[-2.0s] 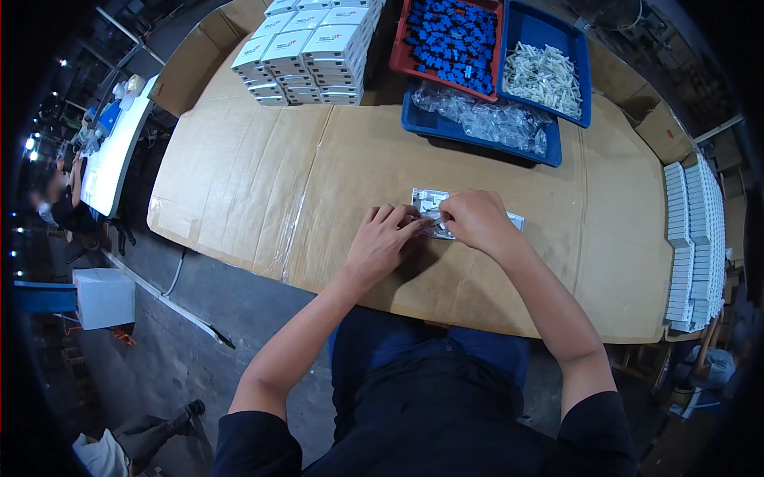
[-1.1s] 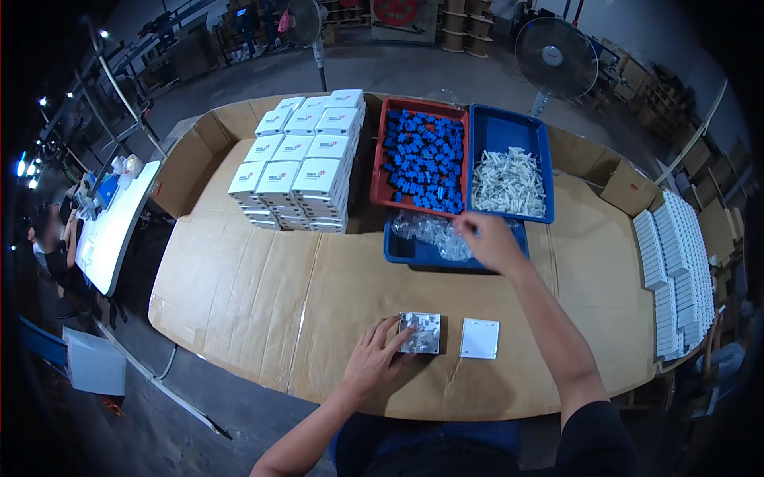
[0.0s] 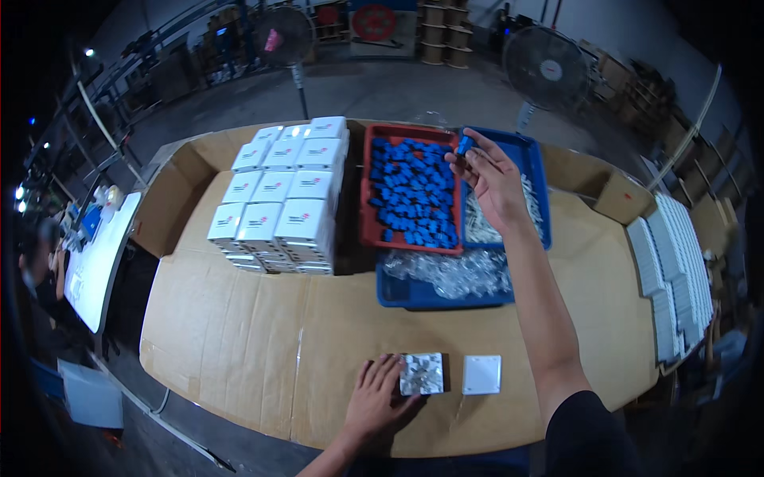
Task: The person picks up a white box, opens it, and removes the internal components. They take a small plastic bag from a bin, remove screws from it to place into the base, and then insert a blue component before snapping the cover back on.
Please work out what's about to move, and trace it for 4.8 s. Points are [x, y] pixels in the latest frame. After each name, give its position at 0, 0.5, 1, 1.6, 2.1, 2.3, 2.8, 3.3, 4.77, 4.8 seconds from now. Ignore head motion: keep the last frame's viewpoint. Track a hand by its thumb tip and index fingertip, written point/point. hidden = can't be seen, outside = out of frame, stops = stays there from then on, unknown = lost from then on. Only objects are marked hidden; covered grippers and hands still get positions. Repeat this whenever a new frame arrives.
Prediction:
white plastic box base: [421, 373] [421, 373] [421, 373] [424, 384] [427, 380] [428, 379] [425, 377] [412, 389] [459, 398] [459, 397]
white square box cover with logo: [482, 374] [482, 374] [482, 374] [482, 374] [482, 374] [479, 381] [498, 363] [491, 363] [473, 410] [474, 410]
small blue connector: [464, 145] [549, 277] [468, 351] [415, 372] [416, 371] [420, 366] [421, 363] [430, 390] [482, 406] [482, 406]
left hand: [419, 398]/[400, 362] [414, 398]/[397, 362] [426, 404]/[401, 363] [429, 402]/[404, 361] [427, 401]/[406, 361] [424, 402]/[399, 362] [432, 401]/[404, 366] [408, 401]/[384, 367] [431, 383]/[471, 376] [431, 382]/[471, 375]
right hand: [469, 154]/[462, 134] [552, 299]/[553, 253] [470, 357]/[471, 341] [420, 380]/[417, 365] [425, 381]/[420, 364] [476, 385]/[472, 356] [512, 353]/[510, 350] [480, 371]/[491, 339] [464, 396]/[445, 381] [465, 396]/[445, 382]

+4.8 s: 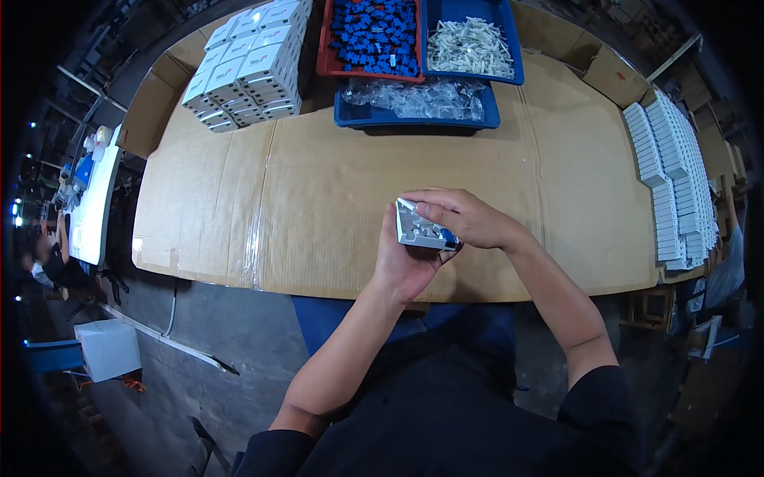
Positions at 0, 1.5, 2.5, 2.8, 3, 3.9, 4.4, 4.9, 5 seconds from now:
white plastic box base: [424, 229] [426, 206] [411, 210] [402, 206] [398, 204] [420, 190] [415, 201] [411, 206] [408, 206]
white square box cover with logo: [423, 211] [427, 176] [400, 185] [388, 189] [389, 192] [416, 177] [390, 185] stops
small blue connector: [449, 236] [450, 214] hidden hidden hidden hidden hidden hidden hidden
left hand: [388, 203]/[433, 197] [395, 178]/[437, 175] [381, 174]/[425, 172] [403, 196]/[409, 172] [401, 208]/[396, 165] [407, 202]/[396, 180] [410, 220]/[407, 185] [407, 227]/[406, 198] [404, 224]/[403, 196]
right hand: [419, 207]/[403, 201] [421, 182]/[406, 175] [411, 208]/[399, 177] [426, 197]/[432, 164] [423, 215]/[419, 206] [430, 205]/[431, 185] [433, 219]/[433, 190] [425, 226]/[427, 191] [421, 227]/[424, 195]

